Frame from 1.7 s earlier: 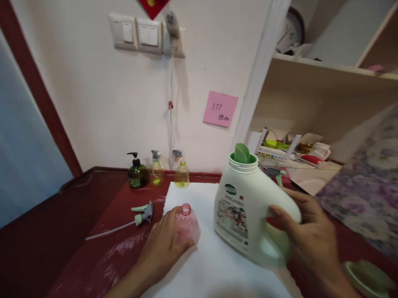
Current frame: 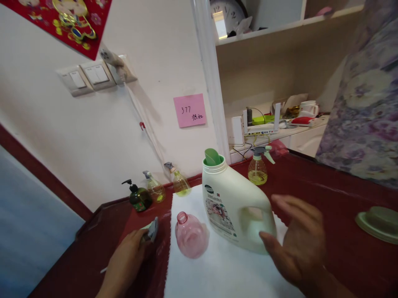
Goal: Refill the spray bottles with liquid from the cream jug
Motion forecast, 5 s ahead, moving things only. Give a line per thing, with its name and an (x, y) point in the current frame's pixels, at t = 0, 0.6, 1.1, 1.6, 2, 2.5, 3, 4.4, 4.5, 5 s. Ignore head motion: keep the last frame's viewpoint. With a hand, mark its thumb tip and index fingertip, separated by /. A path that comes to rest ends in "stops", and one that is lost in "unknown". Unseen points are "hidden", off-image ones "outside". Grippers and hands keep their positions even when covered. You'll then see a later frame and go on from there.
pink translucent bottle: (192, 237) (190, 237) (190, 236) (191, 237) (180, 246) (177, 253) (177, 257) stops
grey and green spray head with tube: (150, 232) (110, 194) (156, 189) (177, 206) (176, 207) (175, 223) (174, 219) stops
left hand: (147, 239)/(151, 233) (114, 199)/(119, 191) (161, 194)/(160, 184) (181, 214)/(180, 209) (183, 216)/(184, 207) (189, 226)/(187, 212) (192, 222)/(182, 217) (188, 224)/(187, 217) (186, 226)/(188, 218) (190, 223)/(185, 215)
right hand: (261, 228)/(276, 204) (192, 260)/(196, 214) (194, 257)/(194, 215) (195, 258)/(198, 215) (185, 224)/(168, 216) (180, 220)/(178, 223) (182, 215)/(181, 218) (182, 214)/(184, 215) stops

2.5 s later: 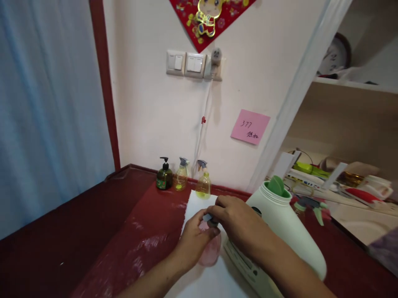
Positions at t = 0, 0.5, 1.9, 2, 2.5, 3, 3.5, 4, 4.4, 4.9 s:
grey and green spray head with tube: (210, 219) (209, 214) (210, 213) (210, 212) (209, 212) (209, 212) (210, 213) (209, 213) stops
left hand: (219, 229)/(218, 215) (222, 228)/(212, 217) (218, 227)/(217, 219) (218, 228)/(218, 220) (219, 226)/(215, 216) (219, 233)/(217, 214) (215, 228)/(216, 226) (216, 227)/(216, 221) (220, 232)/(215, 214) (220, 226)/(216, 212)
right hand: (213, 219)/(209, 220) (215, 215)/(210, 217) (215, 214)/(213, 215) (215, 214)/(212, 215) (215, 215)/(212, 215) (215, 216)/(211, 213) (214, 216)/(212, 215) (214, 215)/(211, 215) (214, 215)/(211, 215) (212, 213)/(209, 211)

